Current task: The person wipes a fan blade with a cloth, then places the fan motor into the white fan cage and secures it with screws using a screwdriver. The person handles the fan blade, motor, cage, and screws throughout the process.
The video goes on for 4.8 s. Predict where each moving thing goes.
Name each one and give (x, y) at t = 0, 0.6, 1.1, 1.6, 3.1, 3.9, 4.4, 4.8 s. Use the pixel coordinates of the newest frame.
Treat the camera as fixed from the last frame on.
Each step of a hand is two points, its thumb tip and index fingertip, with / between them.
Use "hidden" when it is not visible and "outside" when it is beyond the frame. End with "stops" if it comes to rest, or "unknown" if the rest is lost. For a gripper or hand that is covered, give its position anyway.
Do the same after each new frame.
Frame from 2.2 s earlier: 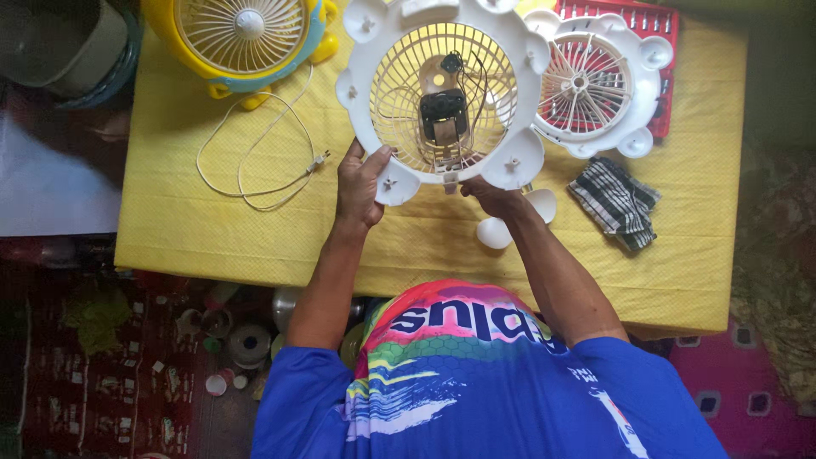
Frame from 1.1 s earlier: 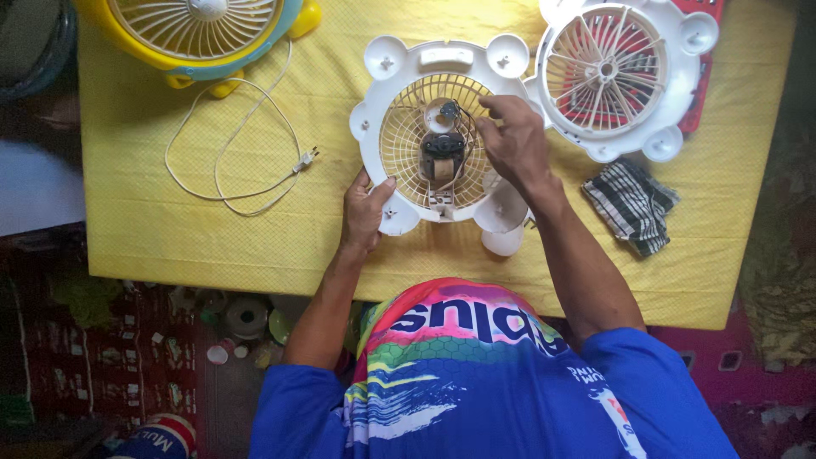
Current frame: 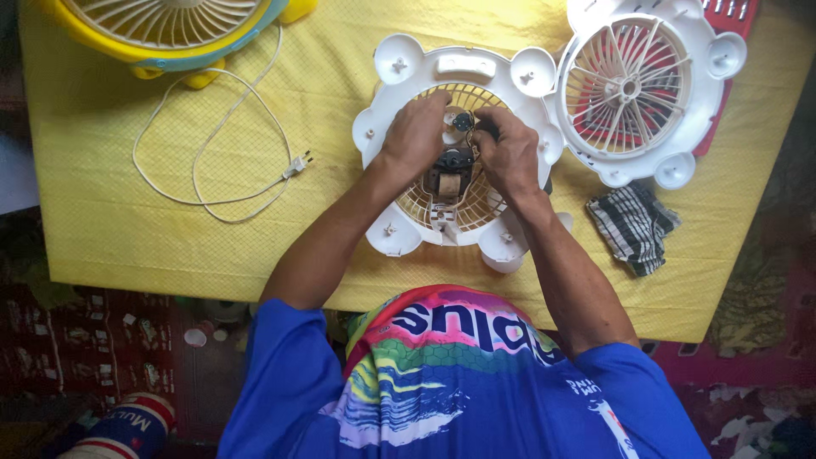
white fan cage with motor: (456, 152) (456, 152) (456, 152) (456, 152) (449, 163) (452, 113) stops
left hand: (438, 119)/(447, 98) (448, 126)/(457, 96) (438, 123)/(446, 114) (447, 139)/(445, 123) (406, 121)/(398, 77) (403, 61)/(403, 24) (448, 85)/(463, 76) (449, 92)/(465, 69)
right hand: (478, 133)/(478, 113) (478, 138)/(473, 112) (479, 139)/(474, 114) (475, 142)/(470, 117) (522, 150)/(542, 115) (534, 93)/(553, 58) (526, 88)/(535, 72) (514, 95)/(518, 81)

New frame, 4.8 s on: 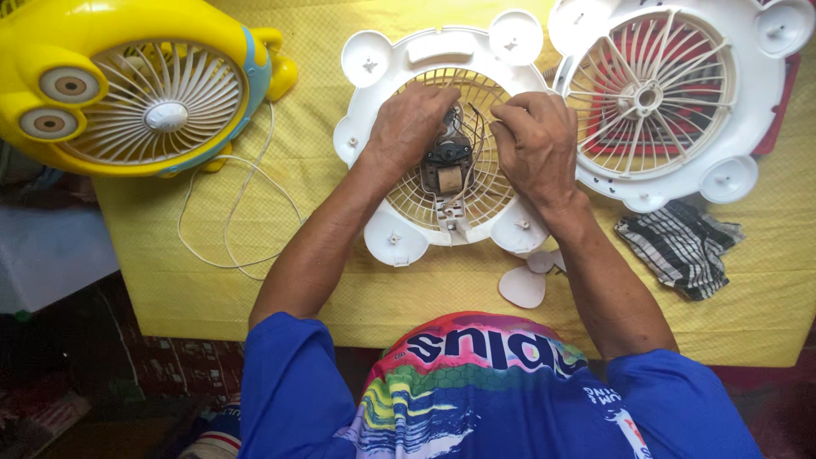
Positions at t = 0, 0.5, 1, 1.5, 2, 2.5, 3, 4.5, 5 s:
left hand: (439, 122)/(450, 99) (440, 118)/(461, 87) (443, 128)/(458, 85) (442, 127)/(455, 102) (444, 123)/(457, 104) (441, 125)/(455, 103) (429, 122)/(448, 82) (393, 121)/(397, 98) (396, 123)/(403, 103)
right hand: (493, 124)/(494, 111) (491, 126)/(495, 116) (495, 129)/(499, 114) (494, 129)/(498, 116) (495, 137)/(481, 132) (473, 172)/(469, 135) (476, 168)/(473, 138) (437, 115)/(443, 118) (436, 109)/(440, 106)

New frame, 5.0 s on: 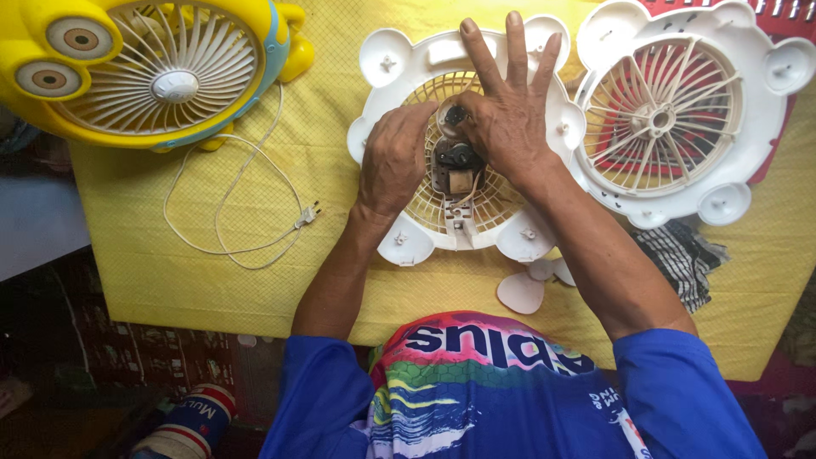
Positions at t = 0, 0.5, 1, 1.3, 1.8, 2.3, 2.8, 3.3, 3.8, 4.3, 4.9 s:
white fan cage with motor: (462, 147) (463, 133) (464, 127) (462, 125) (465, 120) (465, 120) (465, 120) (465, 120) (465, 120) (470, 113) (434, 144)
left hand: (421, 125)/(431, 105) (408, 181)/(384, 142) (458, 191)/(461, 187) (466, 196)/(473, 181) (459, 174)/(459, 165) (453, 165)/(458, 125) (458, 246)/(463, 236) (427, 267)/(396, 253) (443, 238)/(412, 227) (462, 200)/(455, 183) (434, 240)/(429, 225)
right hand: (458, 113)/(462, 111) (521, 184)/(534, 165) (527, 209)/(534, 187) (524, 215)/(538, 188) (513, 181)/(510, 175) (501, 189)/(488, 185) (502, 239)/(503, 234) (538, 260)/(546, 254) (534, 269)/(550, 253) (552, 262)/(569, 244) (557, 258)/(554, 241)

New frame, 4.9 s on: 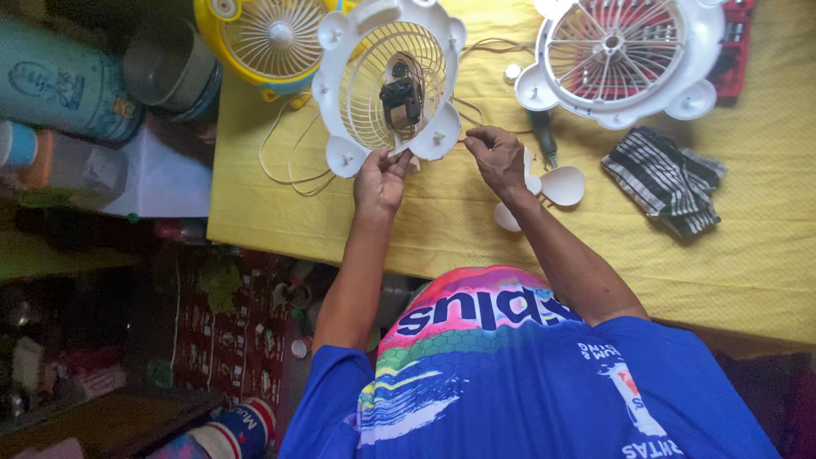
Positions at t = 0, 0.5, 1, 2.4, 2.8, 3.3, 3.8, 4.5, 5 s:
white fan cage with motor: (389, 84) (404, 102) (416, 103) (398, 84) (404, 68) (410, 55) (404, 72) stops
white three-bladed fan propeller: (532, 186) (532, 186) (532, 186) (532, 186) (532, 186) (532, 186) (532, 186) (498, 191) (492, 193)
left hand: (385, 150)/(385, 144) (407, 166)/(401, 156) (410, 164)/(412, 160) (344, 81)/(331, 60) (340, 62)/(329, 35) (352, 48)/(340, 22) (401, 110)/(399, 99) (467, 215)/(474, 193) (477, 228)/(471, 184)
right hand: (469, 141)/(470, 134) (464, 129)/(463, 120) (468, 130)/(469, 121) (436, 54)/(441, 25) (449, 46)/(458, 26) (463, 35)/(470, 19) (493, 98)/(493, 95) (511, 152)/(516, 140) (501, 180)/(500, 164)

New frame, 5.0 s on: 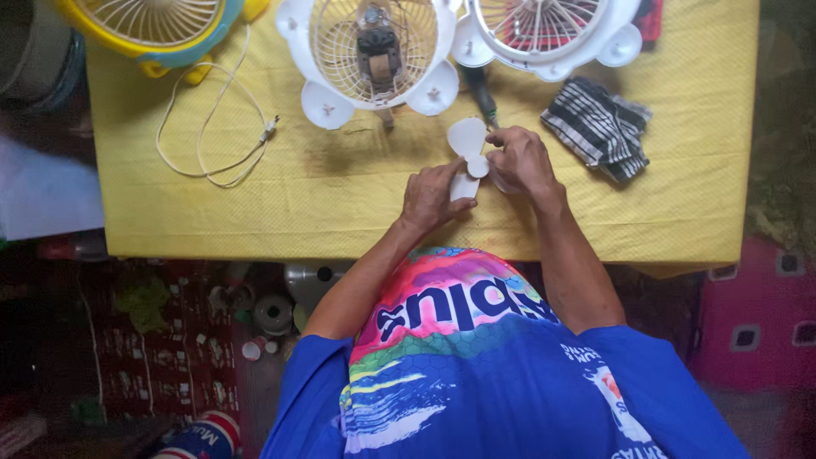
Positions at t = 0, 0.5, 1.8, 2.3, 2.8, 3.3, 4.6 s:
white three-bladed fan propeller: (477, 166) (478, 165) (419, 169) (412, 161) stops
green and black screwdriver: (485, 99) (485, 99) (485, 99) (490, 95) (510, 110) (541, 87) (542, 88)
left hand: (472, 206)/(462, 159) (468, 212)/(469, 157) (450, 180)/(446, 161) (459, 131)/(460, 117) (463, 120)/(466, 107) (464, 106)/(468, 85) (479, 117)/(483, 92)
right hand: (494, 153)/(490, 135) (474, 163)/(467, 146) (507, 129)/(510, 118) (488, 107)/(501, 91) (519, 118)/(517, 106) (538, 100)/(540, 79) (533, 95)/(540, 77)

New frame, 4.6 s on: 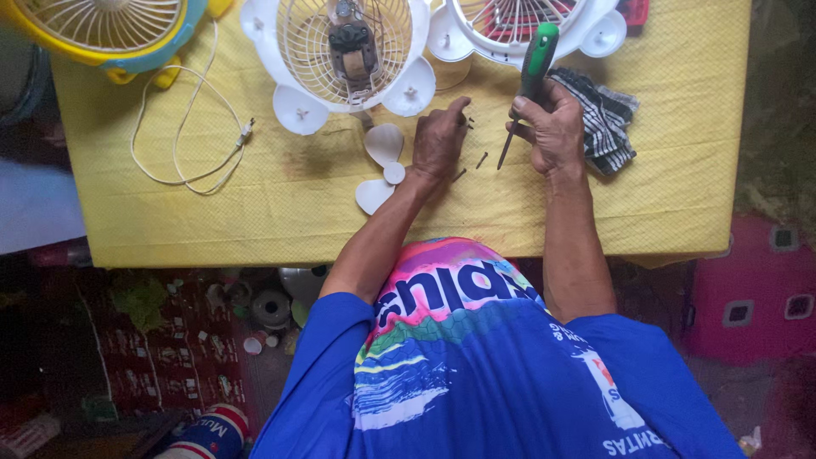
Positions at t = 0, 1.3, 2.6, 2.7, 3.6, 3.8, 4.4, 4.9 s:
green and black screwdriver: (528, 89) (528, 88) (530, 88) (529, 90) (522, 60) (504, 68) (502, 69) (489, 79)
small dark screw: hidden hidden hidden hidden (423, 135) (421, 132) (417, 118) (401, 106)
left hand: (465, 123)/(467, 97) (455, 120)/(450, 89) (469, 128)/(479, 104) (472, 137)/(483, 126) (411, 136)/(416, 125) (409, 133)/(414, 122) (404, 125)/(403, 103) (389, 110)/(374, 96)
right hand: (517, 102)/(524, 83) (517, 99)/(524, 86) (519, 99)/(526, 86) (518, 102)/(526, 85) (498, 82)/(557, 2) (489, 78)/(534, 15) (490, 76)/(533, 15) (476, 92)/(505, 44)

